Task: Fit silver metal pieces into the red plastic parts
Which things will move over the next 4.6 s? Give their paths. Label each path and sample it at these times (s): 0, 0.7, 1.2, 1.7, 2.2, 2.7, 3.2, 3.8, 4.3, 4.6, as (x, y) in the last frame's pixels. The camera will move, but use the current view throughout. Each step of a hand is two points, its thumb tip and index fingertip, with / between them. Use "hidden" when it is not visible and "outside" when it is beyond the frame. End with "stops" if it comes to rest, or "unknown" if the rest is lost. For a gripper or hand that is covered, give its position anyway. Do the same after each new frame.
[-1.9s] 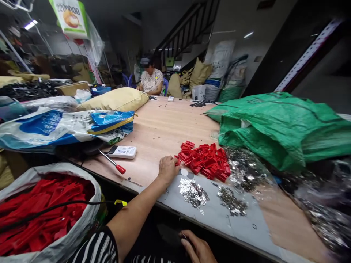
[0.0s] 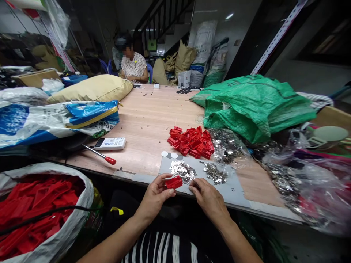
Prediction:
red plastic part: (174, 183) (172, 188) (168, 189) (175, 196) (176, 199) (174, 197) (172, 194) (168, 193) (166, 197) (165, 201)
small yellow-handled metal pick: hidden hidden hidden (193, 183) (187, 189) hidden hidden hidden hidden (198, 202)
small silver metal piece: hidden hidden hidden hidden hidden hidden hidden hidden (202, 183) (182, 199)
left hand: (175, 189)/(173, 176) (168, 185)/(171, 175) (165, 182)/(172, 181) (173, 190)/(179, 190) (174, 193)/(180, 192) (172, 192)/(174, 183) (168, 191)/(174, 186) (171, 193)/(172, 185) (172, 203)/(168, 192) (172, 208)/(170, 192)
right hand: (192, 186)/(191, 188) (195, 187)/(192, 188) (194, 188)/(193, 190) (183, 183)/(184, 184) (179, 189)/(179, 190) (190, 184)/(188, 184) (214, 179)/(213, 178) (212, 178)/(211, 180) (207, 183)/(205, 183) (188, 200)/(187, 201)

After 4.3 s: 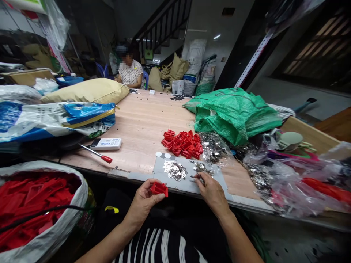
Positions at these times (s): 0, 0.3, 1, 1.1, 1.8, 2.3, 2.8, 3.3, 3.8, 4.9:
red plastic part: (160, 189) (158, 194) (159, 194) (160, 195) (165, 204) (165, 208) (158, 194) (155, 187) (157, 187) (156, 176)
small yellow-handled metal pick: hidden (188, 192) (185, 191) (183, 190) (178, 196) (178, 199) hidden hidden hidden hidden
small silver metal piece: (192, 179) (174, 191) (170, 190) (170, 191) hidden hidden hidden hidden hidden hidden
left hand: (165, 194)/(162, 185) (165, 198)/(164, 185) (165, 199)/(163, 186) (166, 199)/(164, 186) (171, 209)/(173, 198) (170, 217)/(169, 203) (162, 198)/(160, 188) (157, 188)/(154, 173) (159, 189)/(159, 173) (161, 182)/(160, 169)
right hand: (196, 179)/(195, 179) (179, 191)/(178, 193) (173, 190)/(170, 190) (171, 191)/(172, 191) (170, 201)/(172, 197) (173, 211)/(172, 202) (187, 178)/(187, 179) (184, 178)/(184, 180) (168, 190)/(165, 194) (169, 184)/(165, 179)

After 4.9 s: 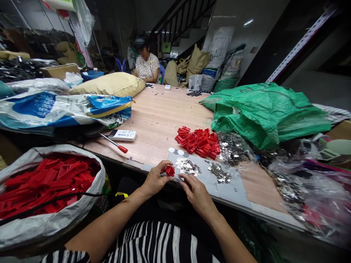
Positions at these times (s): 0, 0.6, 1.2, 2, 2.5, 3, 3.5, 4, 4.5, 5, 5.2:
red plastic part: (169, 171) (171, 172) (170, 173) (171, 179) (160, 168) (143, 156) stops
red plastic part: hidden hidden hidden hidden hidden (205, 152) (181, 175) (173, 181) (170, 180) stops
left hand: (173, 178)/(173, 166) (173, 178)/(177, 168) (173, 179)/(177, 170) (169, 171)/(172, 174) (161, 164)/(158, 165) (150, 158)/(147, 150) (174, 183)/(176, 167) (172, 177)/(172, 170) (172, 181)/(169, 169) (171, 182)/(167, 170) (171, 183)/(167, 171)
right hand: (182, 181)/(177, 176) (181, 181)/(175, 179) (179, 180)/(174, 180) (178, 182)/(172, 173) (192, 171)/(187, 168) (209, 157)/(203, 153) (186, 173)/(186, 172) (213, 165)/(209, 163) (207, 167)/(206, 171) (218, 179)/(214, 180) (217, 184)/(213, 184)

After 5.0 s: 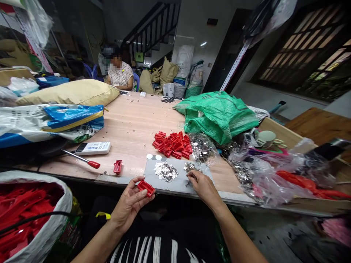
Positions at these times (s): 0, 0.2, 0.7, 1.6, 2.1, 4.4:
red plastic part: (146, 188) (146, 189) (149, 189) (155, 187) (154, 186) (152, 189)
left hand: (147, 189)/(144, 177) (147, 190)/(144, 179) (152, 189)/(147, 178) (160, 193)/(155, 178) (152, 179)/(158, 173) (149, 179)/(153, 184)
right hand: (191, 176)/(188, 177) (191, 180)/(188, 181) (186, 181)/(185, 182) (179, 182)/(179, 183) (166, 182)/(165, 183) (163, 180)/(163, 178)

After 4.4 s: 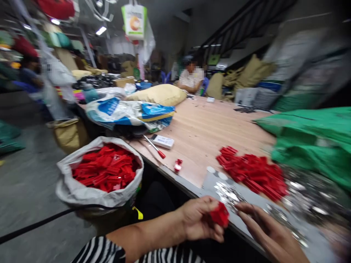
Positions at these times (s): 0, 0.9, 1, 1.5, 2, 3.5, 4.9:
red plastic part: (219, 215) (222, 229) (222, 228) (225, 222) (224, 231) (227, 229) (217, 216)
small yellow-handled metal pick: hidden (239, 222) (239, 221) (246, 227) (246, 237) (267, 244) hidden
left hand: (218, 202)/(220, 209) (225, 218)/(225, 220) (224, 215)/(226, 220) (230, 231)/(238, 220) (230, 240)/(239, 233) (225, 235)/(228, 223) (219, 221)/(219, 209)
right hand: (237, 214)/(234, 209) (228, 223)/(237, 227) (228, 222)/(237, 227) (235, 221)/(239, 226) (234, 233)/(236, 231) (252, 232)/(249, 228) (296, 227)/(288, 223)

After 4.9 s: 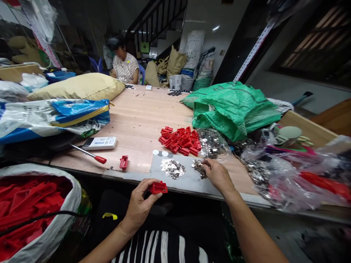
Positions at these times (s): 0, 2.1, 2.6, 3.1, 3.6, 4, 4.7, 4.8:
red plastic part: (159, 188) hidden (137, 187) (155, 182) (161, 187) (163, 188) (159, 183) (159, 183)
small yellow-handled metal pick: hidden hidden hidden hidden (178, 178) (176, 182) (186, 178) (186, 177)
small silver metal piece: hidden hidden hidden (177, 175) (168, 181) (169, 181) hidden hidden

